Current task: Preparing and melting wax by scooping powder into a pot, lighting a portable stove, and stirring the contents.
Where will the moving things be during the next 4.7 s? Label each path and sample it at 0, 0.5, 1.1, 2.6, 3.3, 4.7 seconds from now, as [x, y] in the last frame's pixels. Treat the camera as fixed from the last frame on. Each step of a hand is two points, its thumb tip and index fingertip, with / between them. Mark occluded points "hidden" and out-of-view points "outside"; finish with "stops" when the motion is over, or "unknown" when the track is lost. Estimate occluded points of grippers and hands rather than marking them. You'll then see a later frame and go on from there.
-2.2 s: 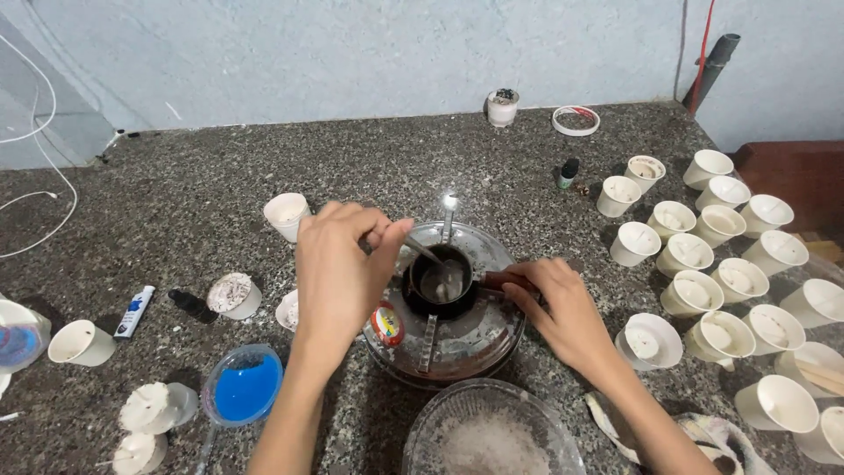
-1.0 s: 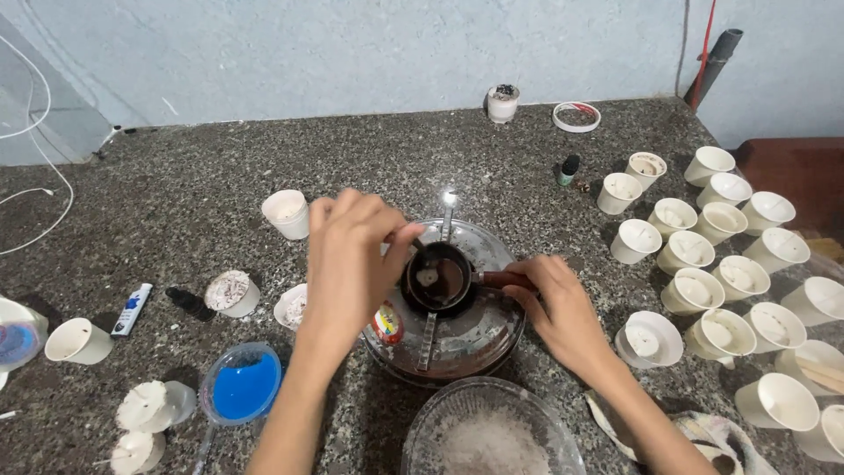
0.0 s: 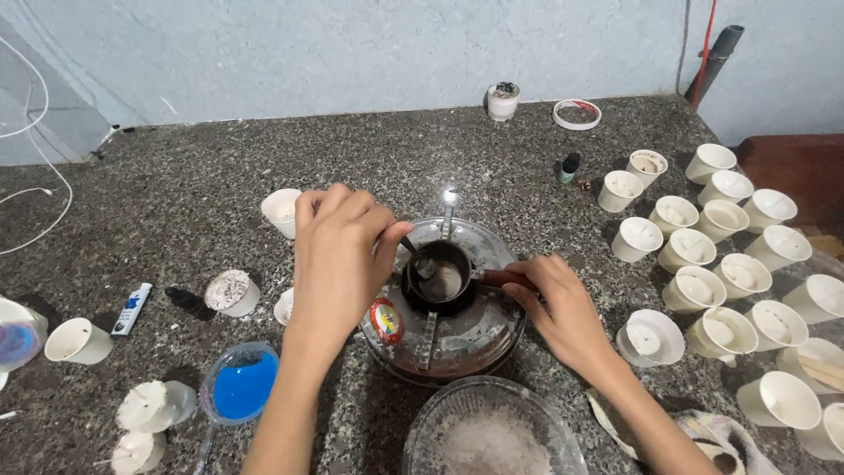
metal spoon: [411, 248] [421, 262] [431, 264] [439, 272] [436, 271] [417, 266]
left hand: [407, 225]/[387, 248] [420, 236]/[398, 256] [429, 249]/[410, 265] [435, 254]/[416, 269] [430, 263]/[414, 275] [418, 249]/[401, 262]

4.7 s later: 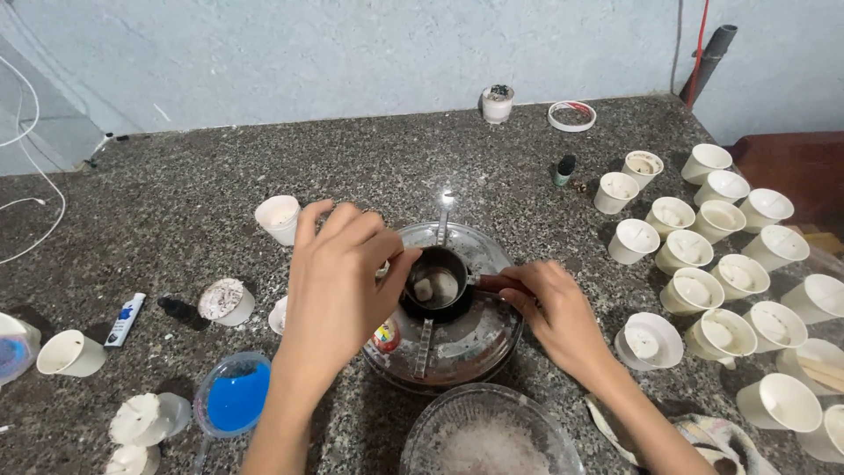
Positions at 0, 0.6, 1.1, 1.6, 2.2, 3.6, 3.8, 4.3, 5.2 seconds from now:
metal spoon: [410, 273] [432, 280] [427, 281] [432, 284] [438, 287] [431, 286] [427, 283] [435, 290] [423, 285]
left hand: [411, 256]/[394, 269] [427, 263]/[412, 277] [423, 265]/[403, 281] [433, 267]/[419, 286] [435, 267]/[416, 288] [427, 269]/[409, 291] [421, 264]/[398, 289] [434, 271]/[413, 295] [422, 264]/[398, 289]

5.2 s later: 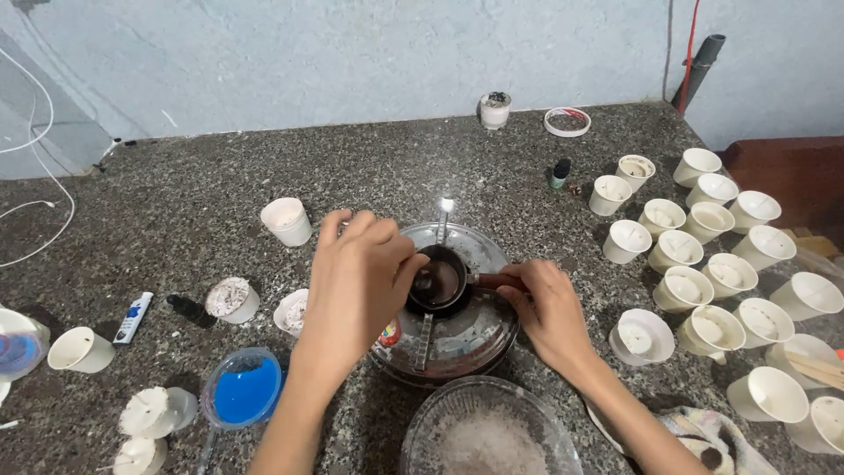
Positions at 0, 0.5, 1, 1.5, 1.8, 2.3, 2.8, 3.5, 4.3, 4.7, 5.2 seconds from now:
metal spoon: [423, 277] [418, 271] [437, 279] [431, 272] [429, 276] [435, 277] [426, 276] [426, 266] [429, 264] [412, 260] [415, 255]
left hand: [422, 257]/[400, 281] [418, 261]/[401, 272] [434, 270]/[419, 283] [426, 259]/[411, 270] [423, 260]/[408, 271] [432, 266]/[415, 278] [425, 267]/[408, 277] [427, 246]/[406, 261] [424, 251]/[410, 268] [414, 251]/[400, 266] [419, 237]/[404, 257]

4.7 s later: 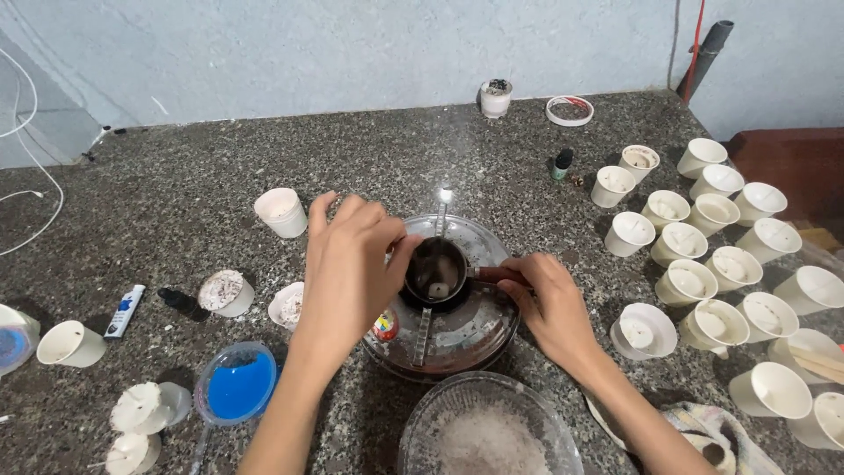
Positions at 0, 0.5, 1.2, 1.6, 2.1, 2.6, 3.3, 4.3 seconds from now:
metal spoon: [410, 255] [413, 250] [410, 245] [400, 243] [405, 246] [395, 249] [404, 239] [410, 245]
left hand: [412, 246]/[397, 261] [417, 232]/[401, 252] [401, 229]/[385, 255] [393, 229]/[377, 257] [394, 229]/[379, 257] [387, 231]/[372, 259] [392, 219]/[377, 246] [402, 228]/[384, 255]

